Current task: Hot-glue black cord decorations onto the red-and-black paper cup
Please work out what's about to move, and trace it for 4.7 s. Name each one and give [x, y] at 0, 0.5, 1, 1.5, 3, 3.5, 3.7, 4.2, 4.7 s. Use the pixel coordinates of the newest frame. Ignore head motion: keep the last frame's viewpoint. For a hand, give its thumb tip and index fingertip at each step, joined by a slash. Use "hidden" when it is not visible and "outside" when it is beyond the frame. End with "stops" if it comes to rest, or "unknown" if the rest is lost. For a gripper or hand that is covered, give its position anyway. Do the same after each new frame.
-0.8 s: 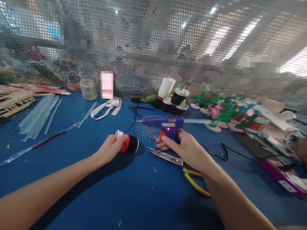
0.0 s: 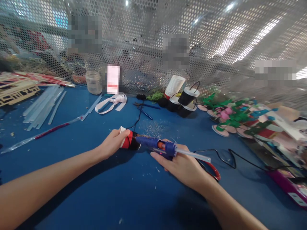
blue hot glue gun: [158, 146] [158, 146] [158, 147] [158, 149] [155, 154] stops

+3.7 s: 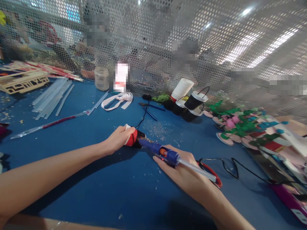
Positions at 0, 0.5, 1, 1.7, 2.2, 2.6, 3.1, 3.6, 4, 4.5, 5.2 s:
blue hot glue gun: [161, 152] [160, 154] [161, 153] [164, 151] [165, 149] [167, 144] [168, 142] [170, 142] [170, 145] [165, 152] [185, 127]
left hand: [135, 130]/[135, 138] [135, 130]/[135, 138] [135, 129]/[135, 139] [137, 131]/[134, 142] [137, 132]/[132, 142] [138, 132]/[127, 142] [138, 134]/[125, 143] [137, 137]/[127, 146] [137, 136]/[126, 145] [136, 132]/[129, 143] [135, 132]/[128, 143]
right hand: [158, 156]/[163, 162] [157, 157]/[162, 163] [158, 157]/[162, 163] [159, 157]/[162, 161] [160, 156]/[164, 161] [160, 152]/[164, 159] [161, 151]/[171, 163] [162, 149]/[166, 158] [162, 150]/[171, 163] [160, 157]/[163, 162] [175, 134]/[176, 138]

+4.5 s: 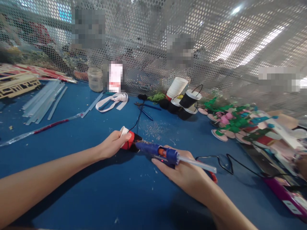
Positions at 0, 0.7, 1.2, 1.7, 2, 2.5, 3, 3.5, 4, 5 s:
red-and-black paper cup: [131, 140] [131, 141] [131, 141] [134, 145] [132, 142] [135, 148] [141, 146] [142, 145] [139, 144] [138, 148]
blue hot glue gun: [160, 153] [179, 127] [168, 120] [182, 125] stops
black cord: [139, 117] [139, 117] [139, 117] [138, 117] [148, 121] [149, 124] [147, 123] [144, 122] [140, 121] [138, 122]
left hand: [131, 134]/[124, 145] [131, 134]/[123, 145] [131, 134]/[125, 147] [133, 142]/[124, 151] [131, 135]/[131, 139] [136, 138]/[133, 145] [139, 141]/[134, 151] [138, 142]/[129, 152] [135, 144]/[128, 152] [145, 141]/[131, 148]
right hand: [155, 158]/[159, 163] [169, 134]/[171, 138] [167, 119]/[176, 124] [131, 126]/[130, 131] [147, 117]/[147, 124] [148, 117]/[149, 125] [144, 119]/[145, 127] [140, 123]/[142, 131] [140, 121]/[137, 131] [147, 134]/[134, 127]

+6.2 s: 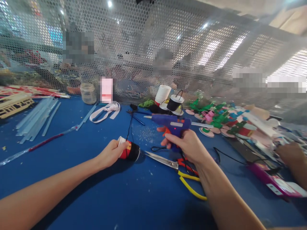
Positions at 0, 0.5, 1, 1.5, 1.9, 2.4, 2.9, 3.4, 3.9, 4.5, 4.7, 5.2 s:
blue hot glue gun: [172, 124] [152, 153] [151, 156] [152, 158] [152, 159] [154, 155] [156, 152] [159, 150] [159, 147] [160, 149] [158, 144] [156, 144]
left hand: [129, 142]/[120, 152] [127, 139]/[126, 148] [128, 139]/[127, 148] [128, 139]/[126, 149] [128, 140]/[125, 151] [129, 142]/[122, 153] [129, 143]/[120, 153] [130, 145]/[121, 156] [129, 147]/[119, 156] [130, 148]/[120, 159] [130, 149]/[122, 160] [130, 150]/[123, 162]
right hand: [164, 134]/[161, 134] [149, 156]/[154, 161] [155, 159]/[155, 164] [156, 160]/[155, 165] [156, 160]/[157, 165] [156, 157]/[158, 162] [155, 156]/[156, 159] [156, 154]/[158, 159] [155, 153]/[159, 158] [156, 154]/[156, 157] [155, 150]/[156, 154] [154, 151]/[155, 154]

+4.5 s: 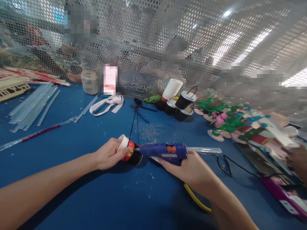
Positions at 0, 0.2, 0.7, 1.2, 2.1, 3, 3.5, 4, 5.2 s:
red-and-black paper cup: [130, 151] [131, 152] [131, 152] [131, 152] [129, 148] [131, 149] [130, 150] [130, 149] [136, 158]
blue hot glue gun: [166, 152] [163, 147] [161, 146] [161, 147] [154, 166] [178, 123] [165, 123] [185, 137] [185, 137]
black cord: [133, 123] [133, 123] [133, 123] [133, 123] [133, 123] [133, 123] [133, 123] [133, 123] [138, 131]
left hand: [131, 148]/[119, 159] [131, 149]/[121, 161] [131, 150]/[122, 163] [131, 149]/[119, 159] [129, 138]/[124, 151] [130, 143]/[120, 155] [130, 144]/[120, 155] [130, 144]/[121, 156] [135, 150]/[125, 161]
right hand: [160, 157]/[159, 160] [159, 152]/[160, 156] [158, 153]/[159, 156] [156, 152]/[156, 153] [158, 165]/[160, 173] [171, 127]/[174, 131] [165, 122]/[168, 127] [152, 116]/[154, 118] [134, 138]/[133, 139]

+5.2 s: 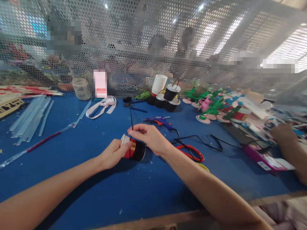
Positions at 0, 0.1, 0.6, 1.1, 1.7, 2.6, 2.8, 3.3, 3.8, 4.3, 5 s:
red-and-black paper cup: [134, 149] [132, 148] [133, 149] [134, 143] [137, 144] [139, 144] [139, 144] [138, 144] [136, 139] [128, 139] [131, 146]
black cord: [132, 125] [137, 125] [144, 124] [146, 121] [144, 122] [141, 123] [139, 125] [137, 124] [130, 118] [130, 118] [126, 122]
left hand: [132, 142]/[124, 153] [131, 140]/[127, 150] [133, 139]/[132, 146] [134, 134]/[133, 140] [136, 135]/[133, 143] [137, 138]/[129, 148] [137, 139]/[127, 149] [136, 141]/[126, 151] [135, 139]/[126, 148] [130, 131]/[131, 137] [135, 138]/[128, 147]
right hand: [129, 132]/[129, 133] [134, 129]/[134, 131] [141, 125]/[142, 129] [145, 121]/[146, 125] [145, 121]/[146, 126] [141, 125]/[142, 129] [139, 126]/[141, 132] [137, 129]/[140, 134] [140, 129]/[134, 135] [132, 138]/[129, 130] [130, 130]/[125, 133]

